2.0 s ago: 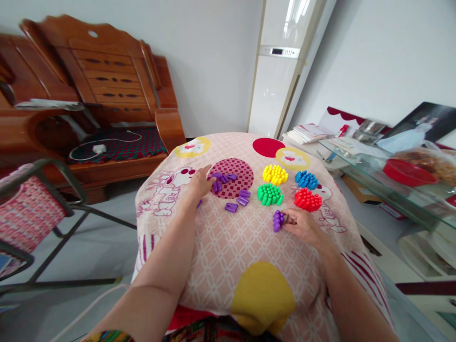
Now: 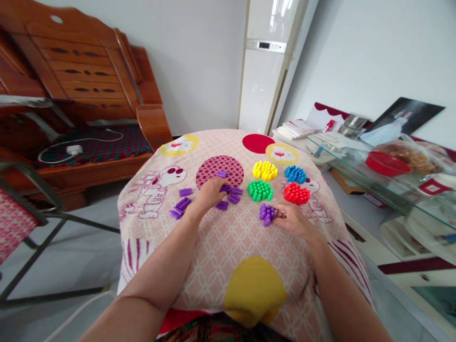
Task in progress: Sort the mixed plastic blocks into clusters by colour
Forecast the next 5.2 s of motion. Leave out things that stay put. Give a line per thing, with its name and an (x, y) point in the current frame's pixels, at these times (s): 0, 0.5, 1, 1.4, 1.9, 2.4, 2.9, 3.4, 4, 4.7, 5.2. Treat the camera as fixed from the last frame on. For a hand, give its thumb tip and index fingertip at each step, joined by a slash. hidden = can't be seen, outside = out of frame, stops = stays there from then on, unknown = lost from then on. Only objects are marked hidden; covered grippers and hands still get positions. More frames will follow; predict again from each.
purple block: (237, 191) (237, 191) (237, 191) (237, 191) (237, 191) (247, 213) (257, 206) hidden hidden hidden hidden
purple block: (207, 196) (207, 196) (207, 196) (207, 196) (207, 196) (207, 196) (207, 196) (215, 193) (225, 191) (253, 214) hidden
purple block: (225, 189) (258, 212) (262, 219) hidden hidden hidden hidden hidden hidden hidden hidden
left hand: (224, 192)/(229, 187) (253, 218)/(259, 212) (260, 226)/(262, 220) (244, 203)/(249, 199) (240, 195)/(241, 194) (246, 217)/(251, 214) (257, 213)/(258, 207) (226, 195)/(228, 189) (225, 195)/(228, 186) (252, 221)/(258, 207) (253, 223)/(260, 205)

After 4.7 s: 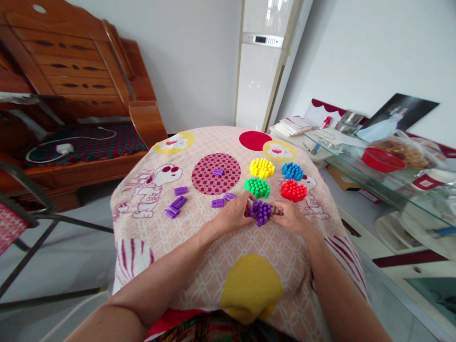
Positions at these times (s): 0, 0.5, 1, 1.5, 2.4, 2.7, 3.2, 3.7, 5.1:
purple block: (229, 197) (229, 197) (232, 198) (248, 205) hidden hidden hidden hidden hidden
purple block: (217, 172) (217, 172) (217, 172) (217, 172) (220, 173) (220, 179) (246, 216) hidden hidden
purple block: (218, 202) (218, 202) (218, 202) (218, 202) (218, 202) (218, 202) (218, 202) (218, 202) (242, 205)
left hand: (249, 219)/(255, 204) (250, 220)/(257, 202) (230, 202)/(233, 200) (245, 211)/(250, 205) (219, 178)/(225, 170) (219, 183)/(223, 178) (243, 222)/(248, 216) (245, 220)/(249, 211) (238, 212)/(249, 203)

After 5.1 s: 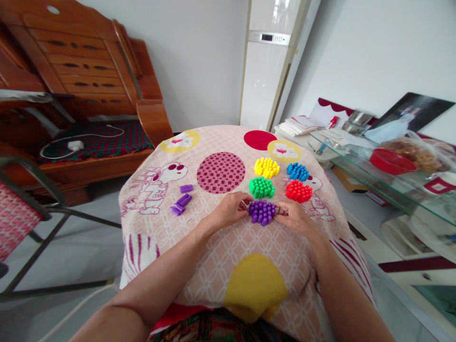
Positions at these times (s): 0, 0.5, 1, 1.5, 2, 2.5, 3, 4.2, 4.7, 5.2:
purple block: (187, 188) (188, 186) (248, 211) hidden hidden hidden hidden hidden hidden hidden
purple block: (184, 200) (184, 200) (184, 200) (184, 200) (187, 197) (246, 219) (254, 221) hidden hidden hidden
purple block: (177, 209) (177, 209) (177, 209) (177, 209) (177, 209) (177, 209) (177, 209) (260, 223) (267, 223) hidden
left hand: (243, 211)/(253, 203) (189, 188)/(191, 185) (245, 217)/(250, 210) (246, 221)/(250, 211) (187, 199)/(188, 196) (245, 220)/(244, 217) (256, 226)/(256, 222) (260, 225)/(265, 222) (262, 227)/(268, 220) (238, 189)/(240, 184)

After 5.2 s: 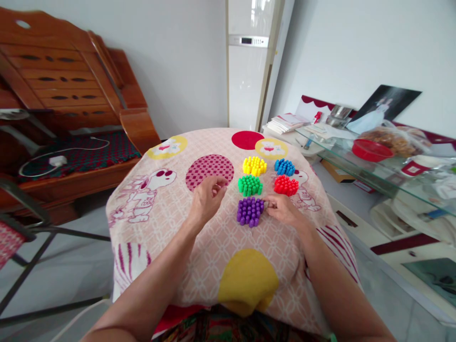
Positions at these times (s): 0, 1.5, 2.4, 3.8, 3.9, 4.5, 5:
cluster of blue blocks: (285, 168) (285, 168) (273, 170) hidden hidden hidden hidden
left hand: (225, 189)/(227, 184) (207, 172)/(208, 165) (206, 167)/(208, 163) (196, 202)/(204, 176) (205, 202)/(214, 175) (201, 174)/(203, 163) (198, 176)/(199, 168)
right hand: (268, 210)/(259, 204) (255, 157)/(257, 157) (268, 162)/(270, 162) (253, 201)/(257, 191) (239, 203)/(243, 186) (266, 165)/(269, 159) (230, 172)/(229, 171)

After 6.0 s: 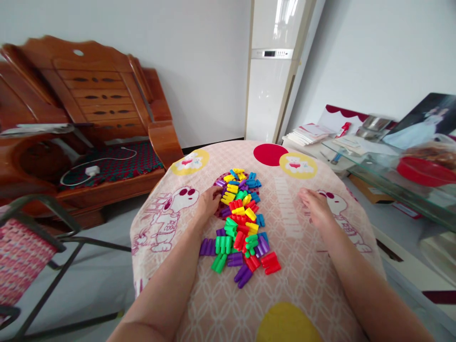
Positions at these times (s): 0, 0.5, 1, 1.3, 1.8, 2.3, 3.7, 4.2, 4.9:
blue block: hidden hidden hidden hidden hidden (276, 198) (318, 195) stops
blue block: hidden hidden hidden hidden hidden hidden hidden (272, 197) (336, 185)
left hand: (219, 196)/(225, 189) (219, 195)/(224, 188) (237, 175)/(242, 171) (254, 187)/(258, 181) (246, 191)/(252, 190) (271, 192)/(270, 193) (247, 189)/(249, 185) (268, 194)/(269, 188) (274, 201)/(275, 196)
right hand: (302, 190)/(298, 190) (302, 198)/(298, 197) (298, 199)/(295, 198) (298, 200)/(294, 199) (296, 201)/(292, 199) (285, 203)/(280, 197) (324, 196)/(323, 194) (291, 201)/(287, 191) (332, 188)/(332, 186)

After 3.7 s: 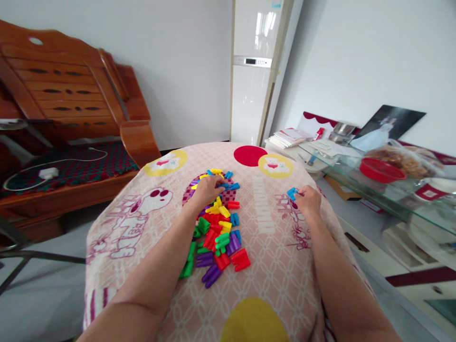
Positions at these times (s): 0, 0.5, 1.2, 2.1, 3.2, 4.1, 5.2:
blue block: hidden (243, 195) (304, 183) (296, 195) (296, 195) (296, 195) hidden
blue block: hidden hidden hidden hidden hidden (253, 204) (288, 194)
left hand: (223, 190)/(226, 186) (242, 194)/(243, 188) (247, 199)/(249, 195) (235, 187)/(237, 185) (217, 194)/(220, 195) (249, 203)/(251, 200) (242, 191)/(244, 189)
right hand: (297, 194)/(297, 193) (264, 199)/(261, 190) (302, 186)/(303, 185) (296, 200)/(295, 195) (275, 200)/(268, 196) (255, 207)/(251, 203) (288, 197)/(288, 199)

